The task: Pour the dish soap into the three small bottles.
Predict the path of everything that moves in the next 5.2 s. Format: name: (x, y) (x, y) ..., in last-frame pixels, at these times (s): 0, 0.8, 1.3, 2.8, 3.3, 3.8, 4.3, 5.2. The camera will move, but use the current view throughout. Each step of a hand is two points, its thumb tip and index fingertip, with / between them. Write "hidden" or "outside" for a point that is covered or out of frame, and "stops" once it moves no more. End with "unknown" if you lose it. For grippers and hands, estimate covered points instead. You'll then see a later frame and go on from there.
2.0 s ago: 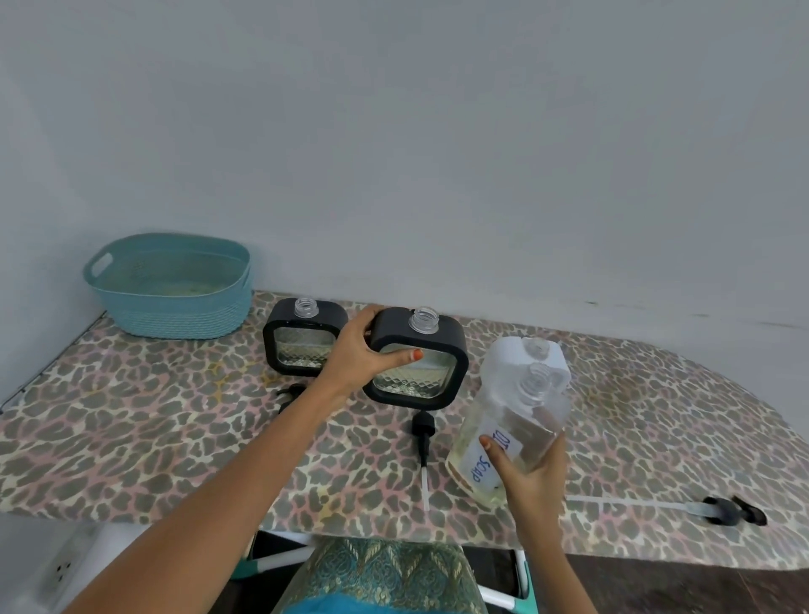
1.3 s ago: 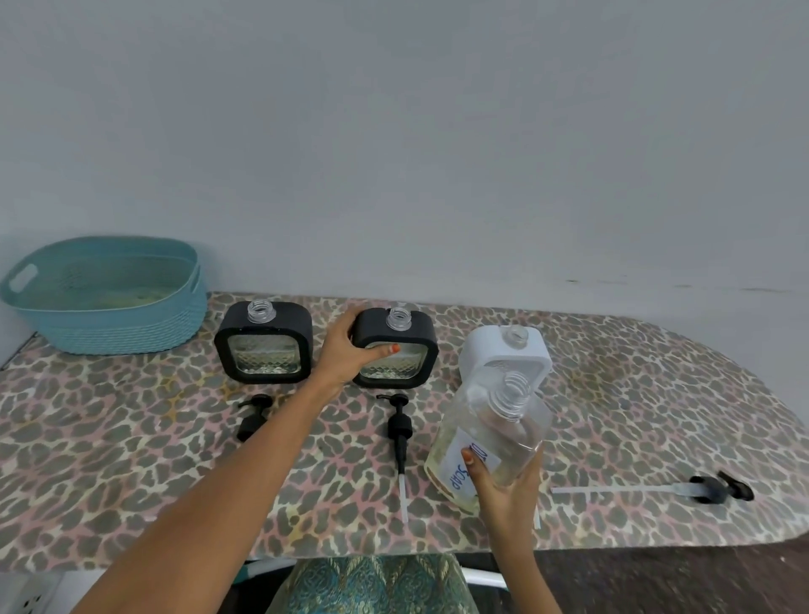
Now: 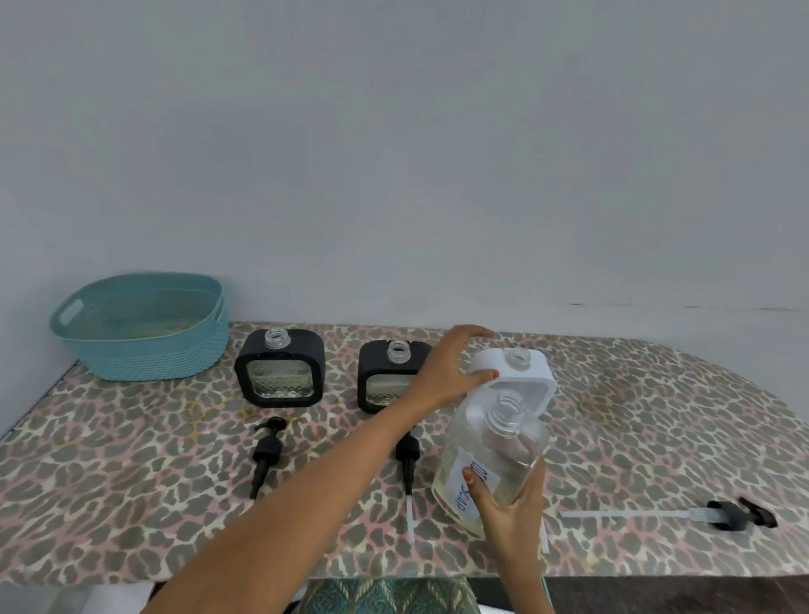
white square dispenser bottle: (513, 379) (518, 353) (435, 335) (349, 472) stops
large clear dish soap bottle: (489, 462) (490, 461) (489, 459) (467, 396) (481, 393) (479, 393) (489, 387) (500, 379)
left hand: (496, 372)/(491, 337) (510, 364)/(486, 333) (432, 342)/(406, 310) (353, 477)/(355, 414) stops
right hand: (455, 465)/(516, 424) (462, 473)/(523, 424) (459, 466)/(512, 420) (462, 425)/(476, 358) (463, 419)/(467, 354) (450, 410)/(460, 352) (463, 405)/(463, 349) (475, 400)/(470, 341)

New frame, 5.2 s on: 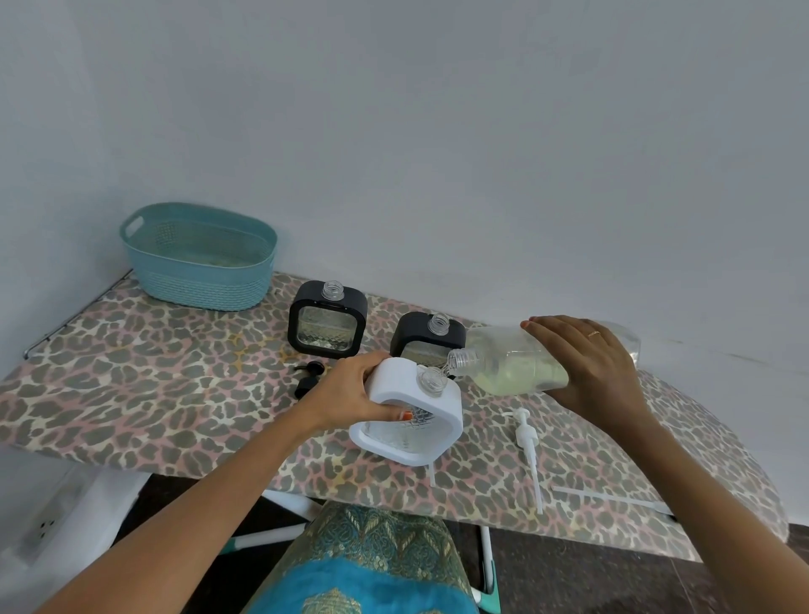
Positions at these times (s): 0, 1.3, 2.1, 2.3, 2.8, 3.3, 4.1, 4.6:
large clear dish soap bottle: (546, 357) (556, 351) (560, 348) (562, 347) (563, 349) (563, 346) stops
right hand: (520, 371)/(527, 322) (533, 377)/(536, 317) (535, 370)/(539, 314) (537, 373)/(540, 313) (542, 373)/(541, 315) (540, 371)/(539, 312) (543, 369)/(543, 313) (547, 367)/(543, 310)

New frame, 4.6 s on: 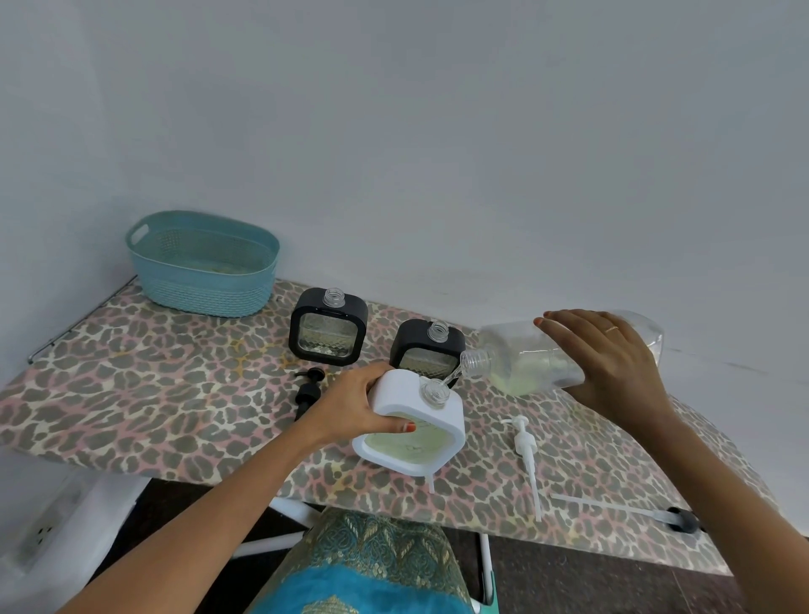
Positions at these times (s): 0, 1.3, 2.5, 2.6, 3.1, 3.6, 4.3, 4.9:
large clear dish soap bottle: (565, 352) (565, 350) (570, 346) (572, 346) (575, 343) (574, 340) stops
right hand: (544, 374)/(540, 318) (549, 371)/(537, 318) (556, 371)/(538, 314) (557, 367)/(540, 313) (561, 365)/(542, 312) (560, 360)/(537, 311) (564, 350)/(532, 313) (570, 335)/(530, 310)

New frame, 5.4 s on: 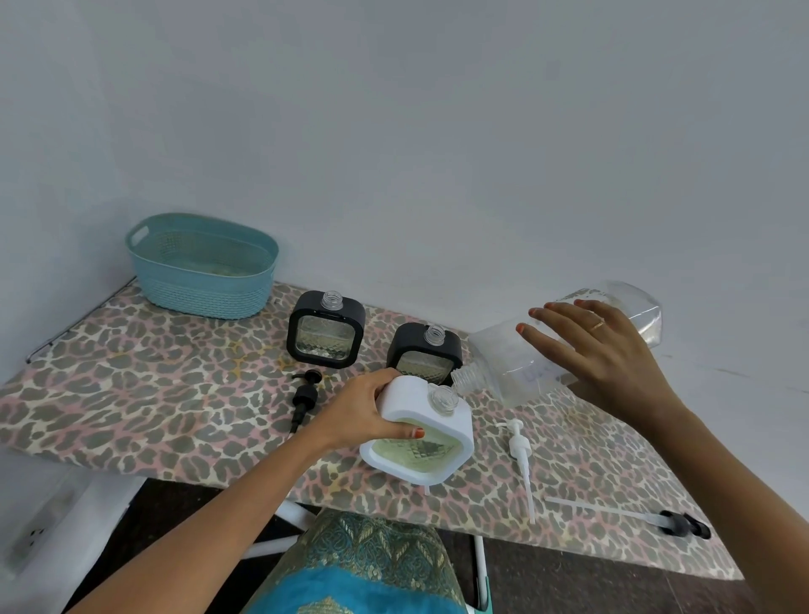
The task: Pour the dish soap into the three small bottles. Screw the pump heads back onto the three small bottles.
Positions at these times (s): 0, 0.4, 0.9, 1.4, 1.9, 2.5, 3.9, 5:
white square dispenser bottle: (418, 430) (429, 430) (508, 402) (544, 379) (526, 380) stops
large clear dish soap bottle: (560, 344) (557, 368) (584, 373) (632, 410) (618, 404) (619, 412) (580, 411) (580, 411)
left hand: (422, 434)/(419, 389) (436, 432)/(432, 386) (514, 400)/(500, 363) (546, 378)/(534, 346) (526, 383)/(515, 351) (523, 386)/(511, 349) (330, 359)/(313, 306) (322, 321)/(315, 287)
right hand: (556, 354)/(521, 319) (545, 389)/(529, 338) (572, 396)/(607, 351) (612, 400)/(650, 390) (601, 398)/(639, 389) (595, 408)/(646, 403) (378, 379)/(408, 351) (298, 384)/(313, 399)

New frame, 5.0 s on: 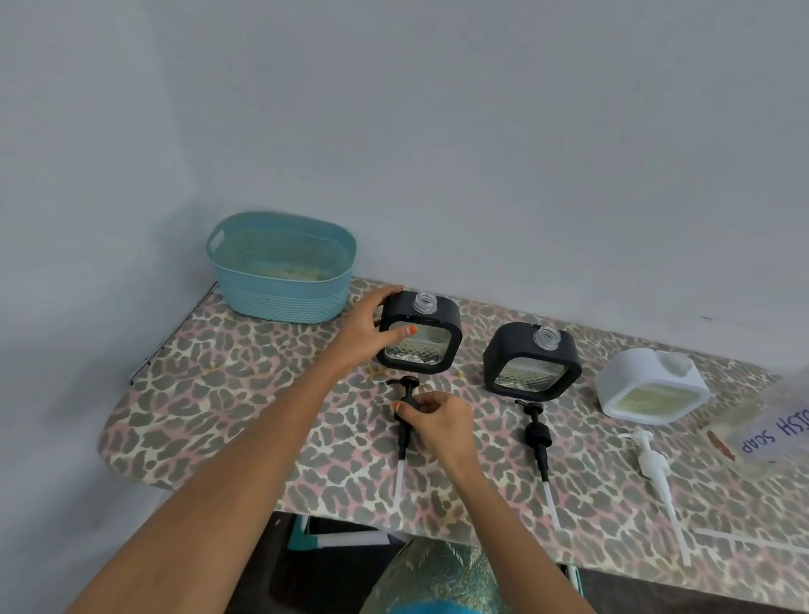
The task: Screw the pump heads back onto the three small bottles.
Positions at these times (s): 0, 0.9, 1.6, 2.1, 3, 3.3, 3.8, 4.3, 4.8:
black pump head with short tube: (406, 411) (457, 213) (427, 275) (424, 293) stops
right hand: (396, 399)/(410, 413) (447, 211)/(464, 200) (418, 279)/(430, 263) (418, 300)/(424, 278) (417, 303)/(424, 285) (402, 303)/(429, 276) (405, 298)/(435, 291) (412, 302)/(431, 289) (415, 304)/(422, 289)

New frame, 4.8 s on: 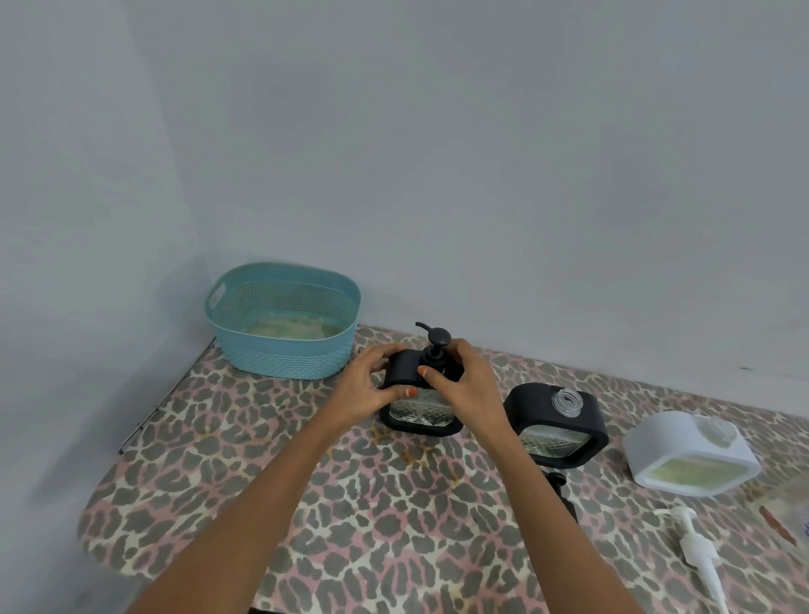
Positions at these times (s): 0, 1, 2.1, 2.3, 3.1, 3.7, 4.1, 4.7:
black pump head with short tube: (562, 500) (562, 500) (562, 500) (562, 500) (568, 519) (660, 418) (651, 319) (581, 397)
left hand: (415, 388)/(405, 348) (415, 387)/(405, 345) (430, 393)/(425, 364) (480, 403)/(473, 370) (556, 421)/(535, 371) stops
right hand: (421, 364)/(429, 348) (414, 356)/(435, 349) (492, 400)/(484, 380) (532, 424)/(521, 408) (543, 499)/(559, 510) (630, 399)/(645, 416) (630, 306)/(642, 301) (563, 398)/(575, 389)

